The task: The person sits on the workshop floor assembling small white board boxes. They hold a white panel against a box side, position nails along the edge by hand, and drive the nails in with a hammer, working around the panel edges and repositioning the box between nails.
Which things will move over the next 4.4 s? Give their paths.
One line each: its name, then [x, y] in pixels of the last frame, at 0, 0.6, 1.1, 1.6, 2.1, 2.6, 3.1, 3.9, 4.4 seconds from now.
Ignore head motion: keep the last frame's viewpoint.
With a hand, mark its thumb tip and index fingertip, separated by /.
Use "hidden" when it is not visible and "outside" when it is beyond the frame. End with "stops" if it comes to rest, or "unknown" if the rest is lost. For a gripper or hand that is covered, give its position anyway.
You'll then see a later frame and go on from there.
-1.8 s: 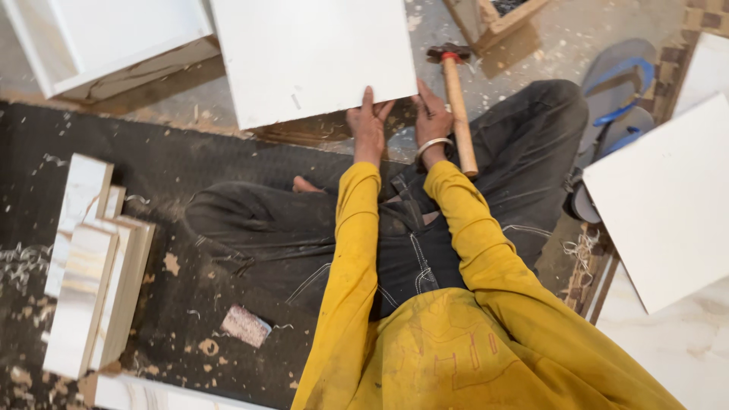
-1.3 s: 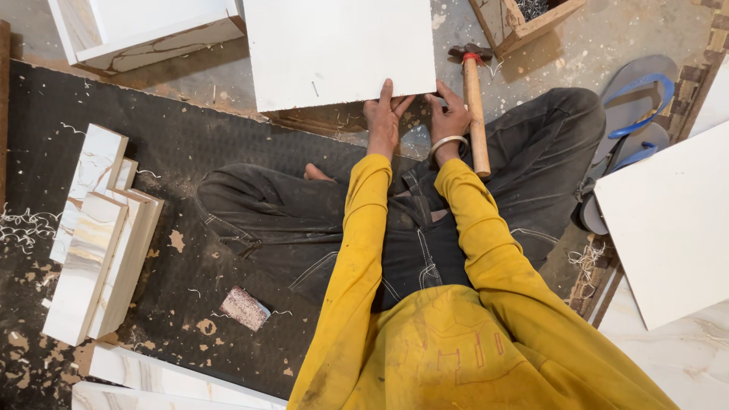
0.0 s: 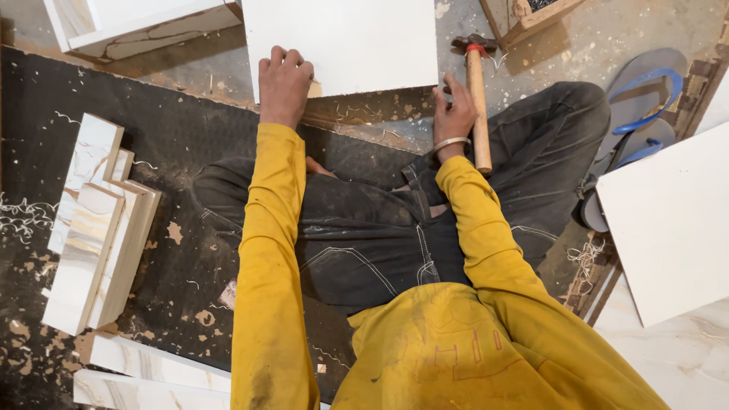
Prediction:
wooden-handled hammer: [478, 100] [495, 95] [649, 120] [607, 93] [616, 84] [618, 81] [598, 118] [517, 117] [480, 126]
left hand: [305, 75]/[306, 74] [432, 119]/[434, 113] [578, 56]/[581, 52] [561, 64]/[570, 56] [561, 63]/[568, 56] [563, 60]/[569, 55] [530, 101]/[528, 94] [418, 61]/[419, 57] [424, 64]/[421, 60]
right hand: [434, 87]/[447, 72] [485, 95]/[486, 95] [625, 131]/[625, 132] [589, 105]/[591, 106] [598, 101]/[602, 96] [599, 99]/[610, 90] [575, 142]/[601, 124] [502, 113]/[502, 103] [468, 120]/[465, 116]

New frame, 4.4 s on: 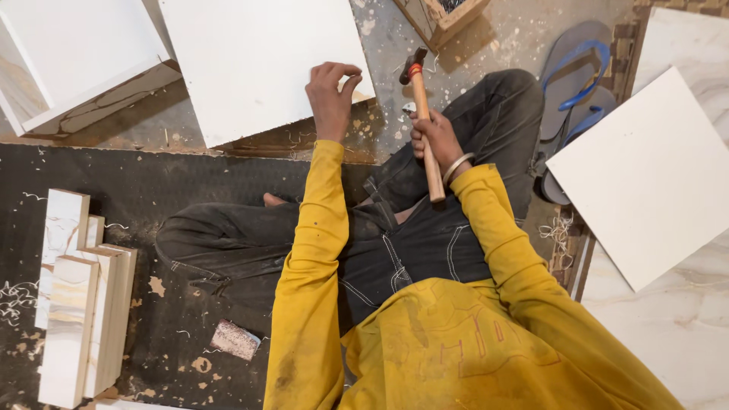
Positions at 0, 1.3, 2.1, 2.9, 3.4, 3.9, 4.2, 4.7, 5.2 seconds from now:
wooden-handled hammer: [425, 125] [419, 126] [402, 116] [399, 102] [406, 110] [408, 109] [401, 112] [406, 109] [398, 114]
left hand: [360, 79]/[355, 75] [363, 85]/[361, 81] [365, 87]/[356, 81] [369, 83]/[353, 77] [370, 84]/[354, 76] [369, 105]/[359, 57] [373, 106]/[350, 47] stops
right hand: [415, 122]/[412, 118] [409, 121]/[406, 119] [405, 133]/[410, 122] [411, 124]/[418, 108] [415, 128]/[423, 118] [417, 130]/[422, 118] [406, 126]/[414, 115] [413, 118]/[424, 108] [401, 123]/[414, 118]

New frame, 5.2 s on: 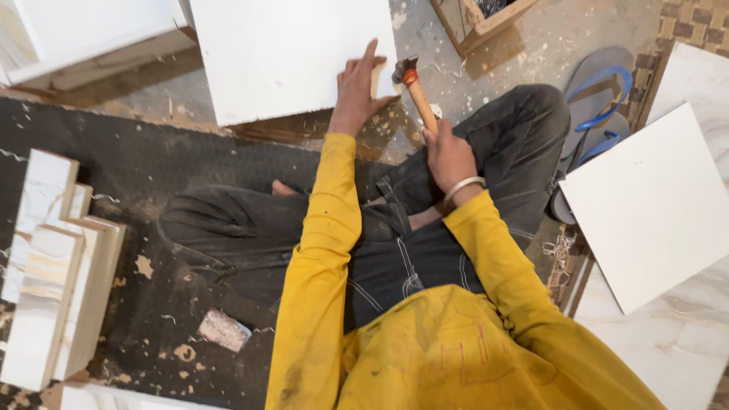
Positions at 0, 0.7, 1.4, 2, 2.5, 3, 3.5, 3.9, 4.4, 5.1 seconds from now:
wooden-handled hammer: [428, 118] [461, 100] [436, 117] [427, 115] [421, 121] [441, 111] [422, 111] stops
box with white top panel: [294, 36] [294, 36] [294, 36] [294, 36] [295, 22] [308, 28] stops
left hand: [394, 104]/[374, 39] [388, 99]/[365, 34] [389, 101]/[370, 35] [391, 102]/[370, 34] [381, 103]/[377, 47] [338, 108]/[371, 64] outside outside outside outside
right hand: [422, 127]/[436, 123] [445, 120]/[454, 114] [429, 131]/[439, 128] [421, 130]/[436, 127] [418, 137]/[429, 131] [431, 104]/[446, 81] [376, 29]/outside [372, 32]/outside [376, 10]/outside [376, 10]/outside

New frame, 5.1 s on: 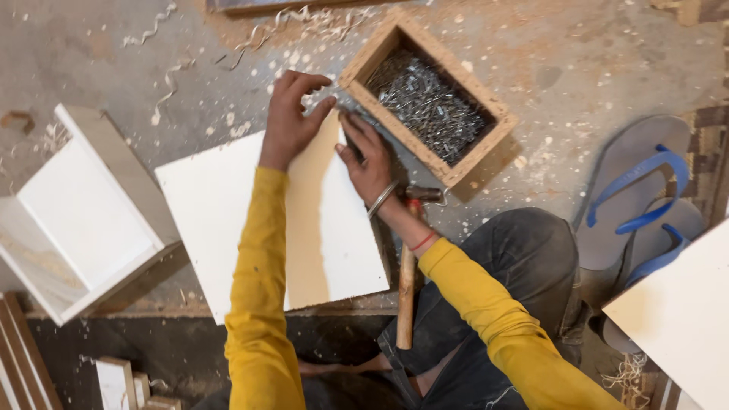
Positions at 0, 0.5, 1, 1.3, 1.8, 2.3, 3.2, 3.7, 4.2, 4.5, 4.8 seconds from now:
wooden-handled hammer: [408, 266] [408, 266] [408, 266] [408, 266] [408, 266] [408, 266] [408, 266] [408, 266] [408, 266] [408, 266] [423, 243]
small metal nail: hidden hidden hidden [323, 107] [322, 123] [302, 127] [334, 126] [331, 124] [334, 123] [339, 114] [348, 99]
left hand: [331, 97]/[327, 82] [394, 85]/[399, 80] [401, 88]/[403, 83] [329, 109]/[322, 86] [315, 129]/[314, 118] [305, 132]/[300, 126] [333, 131]/[331, 122] [329, 127]/[330, 122] [334, 128]/[333, 122] [340, 120]/[338, 116] [350, 101]/[347, 101]
right hand: [339, 146]/[343, 115] [334, 151]/[340, 117] [335, 156]/[339, 132] [337, 151]/[342, 119] [335, 151]/[342, 124] [337, 151]/[345, 127] [338, 152]/[348, 126] [338, 152]/[347, 128] [340, 152]/[349, 126] [367, 158]/[372, 138] [420, 217]/[442, 208]

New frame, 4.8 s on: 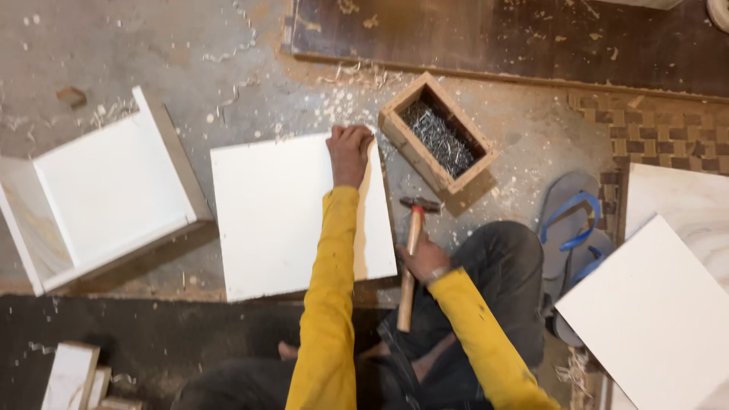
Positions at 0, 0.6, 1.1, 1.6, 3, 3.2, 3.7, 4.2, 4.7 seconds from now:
wooden-handled hammer: [411, 262] [432, 219] [403, 162] [408, 156] [415, 160] [455, 131] [406, 270] [401, 259] [402, 264]
left hand: [372, 137]/[370, 137] [373, 137]/[370, 137] [373, 138]/[371, 134] [377, 142]/[369, 129] [364, 142]/[346, 97] [357, 166]/[343, 130] [312, 307]/[281, 293] outside unknown
right hand: [405, 246]/[423, 241] [418, 214]/[418, 202] [403, 166]/[410, 150] [407, 158]/[414, 143] [407, 158]/[413, 157] [442, 125]/[445, 118] [407, 235]/[401, 244] [396, 227]/[397, 233] [394, 231]/[400, 235]

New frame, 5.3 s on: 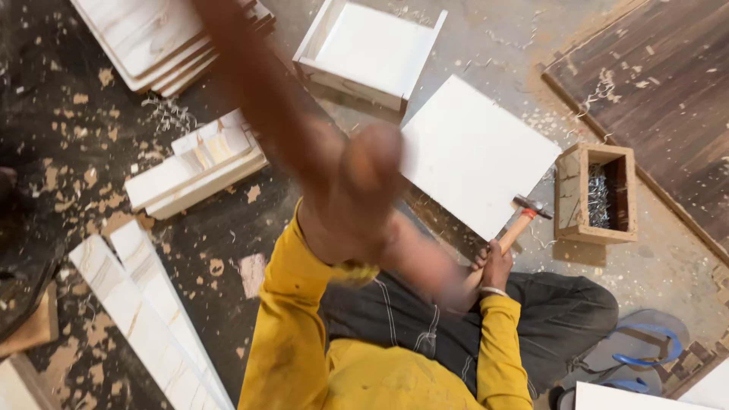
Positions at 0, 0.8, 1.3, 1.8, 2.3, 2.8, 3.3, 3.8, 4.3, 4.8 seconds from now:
wooden-handled hammer: [501, 247] [498, 252] [477, 246] [492, 275] [498, 274] [495, 272] [487, 260] [490, 251] stops
left hand: [466, 187]/[416, 35] [386, 205]/[390, 70] [410, 223]/[405, 198] [411, 197]/[393, 180] [410, 195]/[395, 189] [416, 197]/[397, 187] [473, 218]/[490, 197] [440, 197]/[448, 169] [453, 204]/[457, 185] [451, 209]/[466, 180]
right hand: [493, 238]/[491, 245] [489, 246]/[487, 252] [455, 259]/[479, 240] [465, 290]/[470, 284] [475, 282]/[478, 282] [478, 279]/[479, 277] [468, 249]/[487, 246] [438, 194]/[450, 166] [444, 196]/[451, 170] [455, 223]/[470, 196]

